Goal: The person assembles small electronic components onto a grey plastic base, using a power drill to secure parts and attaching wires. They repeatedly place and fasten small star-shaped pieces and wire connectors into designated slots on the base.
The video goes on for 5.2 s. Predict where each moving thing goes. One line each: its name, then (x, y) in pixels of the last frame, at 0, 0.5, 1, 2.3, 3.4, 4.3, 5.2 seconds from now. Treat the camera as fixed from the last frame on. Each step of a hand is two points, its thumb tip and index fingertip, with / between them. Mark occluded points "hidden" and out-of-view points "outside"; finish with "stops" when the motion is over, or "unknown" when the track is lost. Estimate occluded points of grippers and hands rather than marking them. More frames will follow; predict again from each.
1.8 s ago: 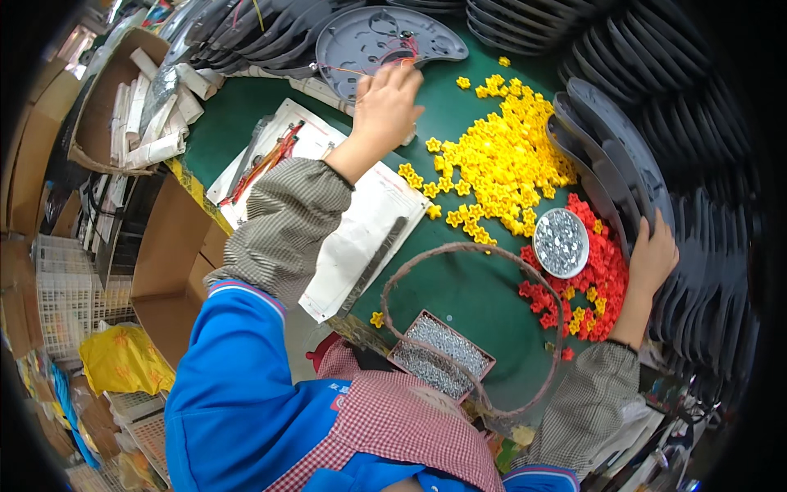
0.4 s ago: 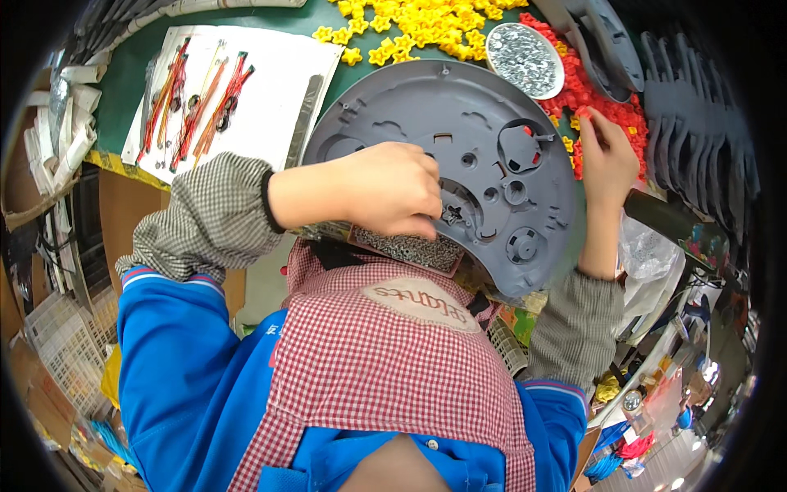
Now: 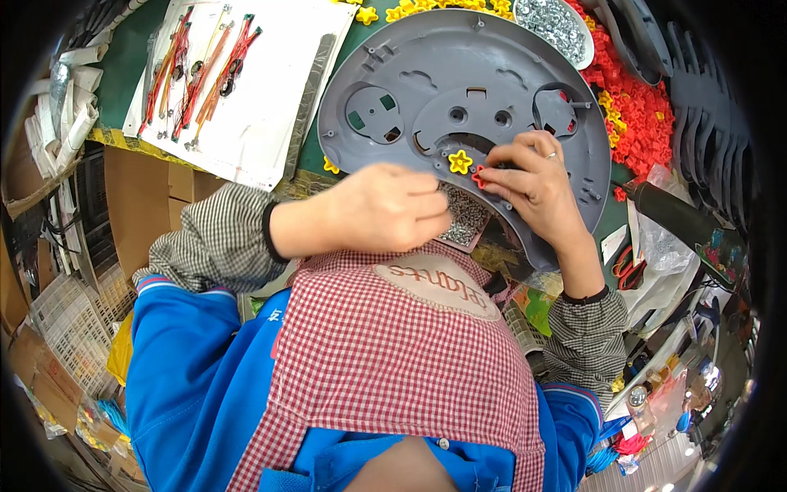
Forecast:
dark green power drill: (682, 221) (682, 221) (682, 221) (682, 221) (677, 243) (676, 242) (607, 292)
wire harness with orange circuit board: (226, 76) (226, 76) (226, 76) (226, 76) (176, 72) (374, 74) (392, 41)
left hand: (421, 224)/(422, 216) (426, 213)/(434, 203) (461, 157)/(459, 150) (221, 83)/(219, 80) (159, 28)/(160, 27) (395, 9)/outside outside
right hand: (492, 186)/(489, 171) (449, 222)/(450, 213) (449, 220)/(449, 209) (506, 179)/(506, 167) (661, 232)/(673, 206) (667, 230)/(692, 212) (586, 321)/(610, 193)

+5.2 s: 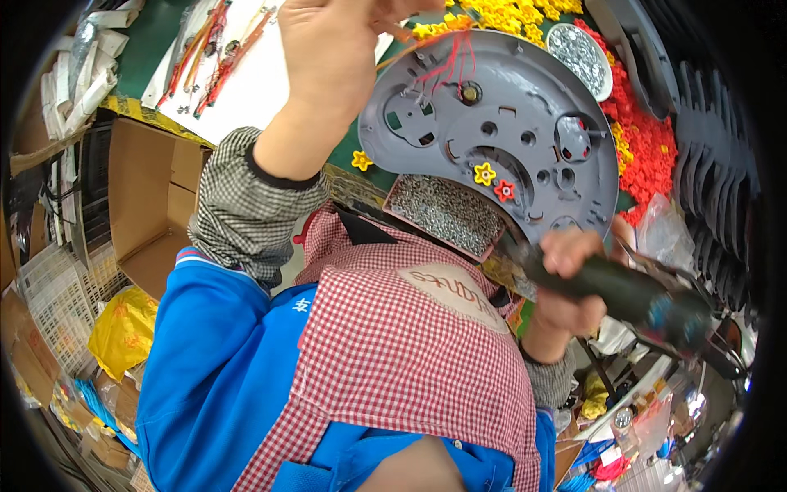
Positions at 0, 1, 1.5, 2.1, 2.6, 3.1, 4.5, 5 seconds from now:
dark green power drill: (621, 293) (616, 303) (624, 305) (648, 305) (652, 293) (629, 275) (614, 306) (634, 279)
wire harness with orange circuit board: (443, 52) (424, 95) (424, 95) (445, 138) (463, 119) (464, 118) (474, 144) (469, 120)
left hand: outside (464, 230)/(470, 220) (443, 187)/(470, 173) (435, 134)/(447, 128) (503, 196)/(505, 187) (495, 189)/(500, 185) (474, 235)/(477, 226) (492, 191)/(498, 175)
right hand: (597, 324)/(620, 212) (606, 359)/(646, 231) (608, 360)/(653, 231) (646, 360)/(690, 245) (643, 338)/(682, 229) (598, 283)/(634, 190) (600, 373)/(651, 240) (634, 349)/(678, 215)

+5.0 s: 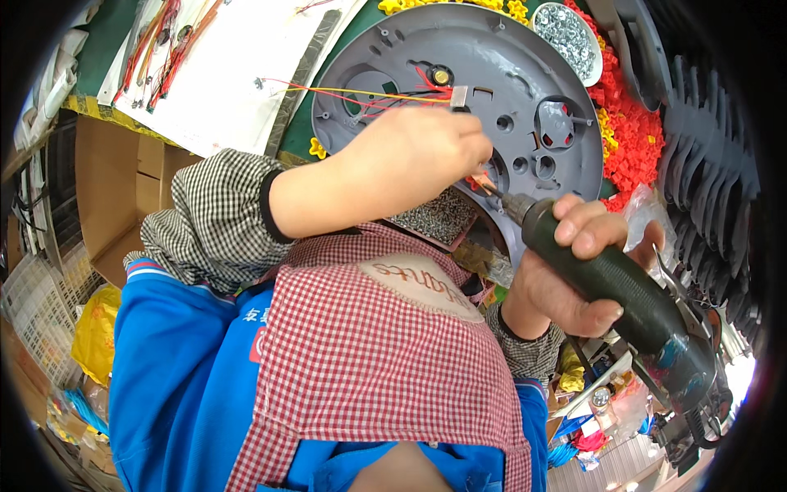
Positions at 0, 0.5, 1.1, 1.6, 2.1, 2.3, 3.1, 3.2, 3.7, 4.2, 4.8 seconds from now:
dark green power drill: (617, 289) (615, 301) (617, 301) (607, 258) (624, 258) (620, 269) (616, 257) (618, 251) (587, 220) (659, 220) (587, 222)
left hand: (464, 179)/(472, 163) (453, 202)/(468, 185) (462, 203)/(471, 184) (444, 153)/(444, 147) (461, 175)/(489, 163) (461, 182)/(491, 170) (441, 188)/(451, 166) (438, 185)/(448, 159) (422, 182)/(441, 148) (427, 92)/(446, 72) (422, 184)/(441, 151)
right hand: (613, 363)/(670, 224) (613, 385)/(683, 236) (618, 378)/(683, 234) (583, 297)/(618, 166) (627, 337)/(681, 180) (620, 363)/(685, 195) (619, 346)/(674, 185) (616, 342)/(667, 178) (526, 243)/(575, 111) (663, 292)/(685, 145) (551, 278)/(593, 129)

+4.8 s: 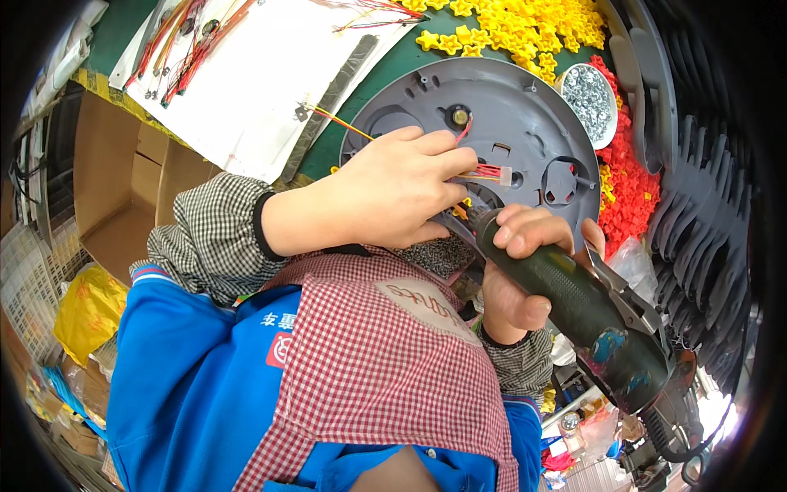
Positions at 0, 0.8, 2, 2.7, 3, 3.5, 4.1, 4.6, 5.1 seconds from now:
dark green power drill: (575, 298) (569, 301) (671, 299) (630, 336) (631, 340) (633, 347) (637, 346) (629, 334) (633, 343)
wire harness with orange circuit board: (483, 173) (483, 173) (489, 170) (508, 238) (521, 228) stops
left hand: (432, 225)/(455, 198) (432, 217)/(452, 192) (528, 244)/(550, 229) (530, 222)/(540, 210) (535, 233)/(548, 223) (526, 232)/(542, 222) (570, 103)/(573, 95) (586, 102)/(583, 95) (531, 234)/(554, 226)
right hand: (539, 340)/(598, 214) (544, 333)/(610, 211) (678, 316)/(710, 264) (625, 357)/(666, 296) (621, 376)/(670, 306) (614, 383)/(670, 307) (624, 363)/(666, 297) (612, 334)/(650, 271) (615, 390)/(673, 307)

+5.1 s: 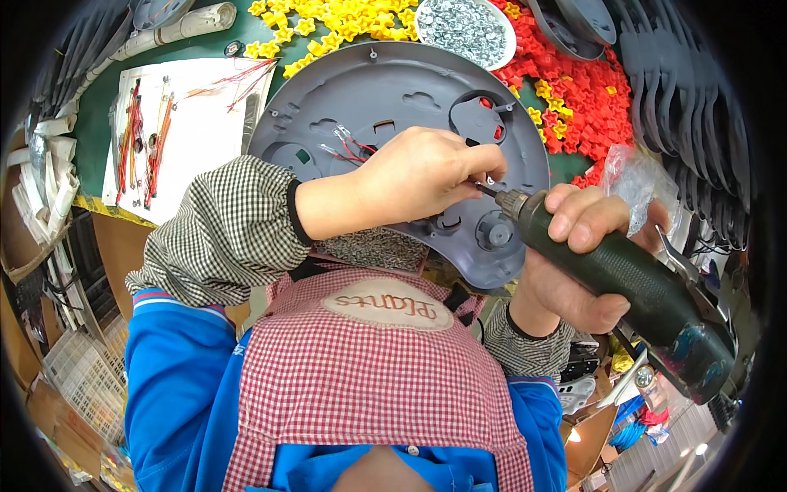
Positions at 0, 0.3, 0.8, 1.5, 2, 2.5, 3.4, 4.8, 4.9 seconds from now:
dark green power drill: (627, 277) (622, 276) (604, 247) (621, 253) (660, 295) (654, 226) stops
wire harness with orange circuit board: (360, 150) (360, 150) (360, 150) (360, 150) (400, 196) (383, 192) (377, 190) (371, 195) (370, 194)
left hand: (473, 194)/(488, 173) (472, 193)/(484, 172) (443, 193)/(466, 151) (445, 195)/(480, 167) (371, 165)/(387, 146) (365, 201)/(357, 182) (296, 156)/(302, 133) (335, 178)/(328, 164) (335, 178)/(332, 159)
right hand: (617, 352)/(671, 200) (614, 364)/(673, 199) (579, 276)/(610, 142) (605, 282)/(636, 164) (667, 316)/(699, 249) (398, 205)/(401, 170) (435, 148)/(424, 133) (397, 159)/(388, 149) (394, 159)/(385, 149)

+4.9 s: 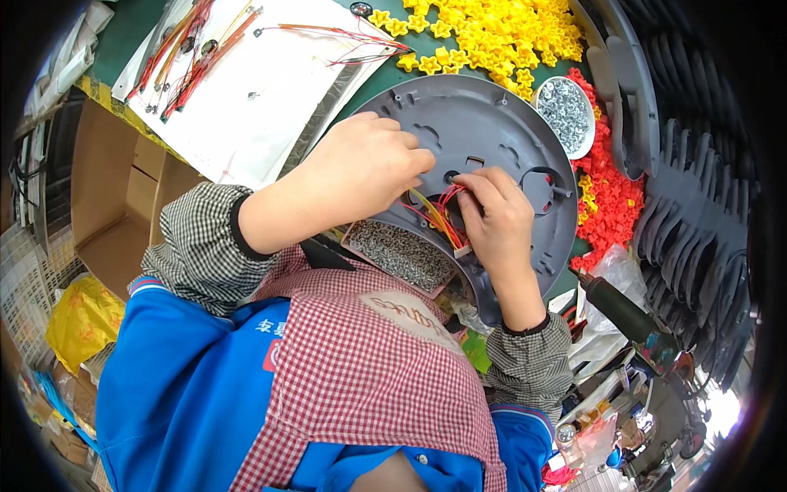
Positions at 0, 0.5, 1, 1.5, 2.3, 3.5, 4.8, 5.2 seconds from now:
grey crescent plastic base: (471, 170) (471, 170) (471, 170) (471, 170) (476, 191) outside hidden hidden
grey crescent plastic base: (636, 84) (636, 84) (636, 84) (636, 84) (636, 84) (601, 73) (479, 180) (479, 180)
wire harness with orange circuit board: (446, 215) (458, 225) (458, 228) (458, 237) (450, 234) (450, 234) hidden hidden
red plastic star: hidden hidden hidden hidden hidden hidden (521, 210) (463, 233)
left hand: (410, 184)/(417, 165) (428, 242)/(447, 181) (425, 244)/(451, 178) (432, 249)/(453, 181) (358, 203)/(363, 196) outside (423, 233)/(439, 229) (424, 244)/(442, 234)
right hand: (464, 190)/(463, 179) (499, 202)/(497, 186) (500, 202)/(500, 183) (504, 232)/(509, 213) (565, 243)/(580, 226) (574, 234)/(583, 227) (526, 220)/(532, 204) (472, 242)/(471, 228)

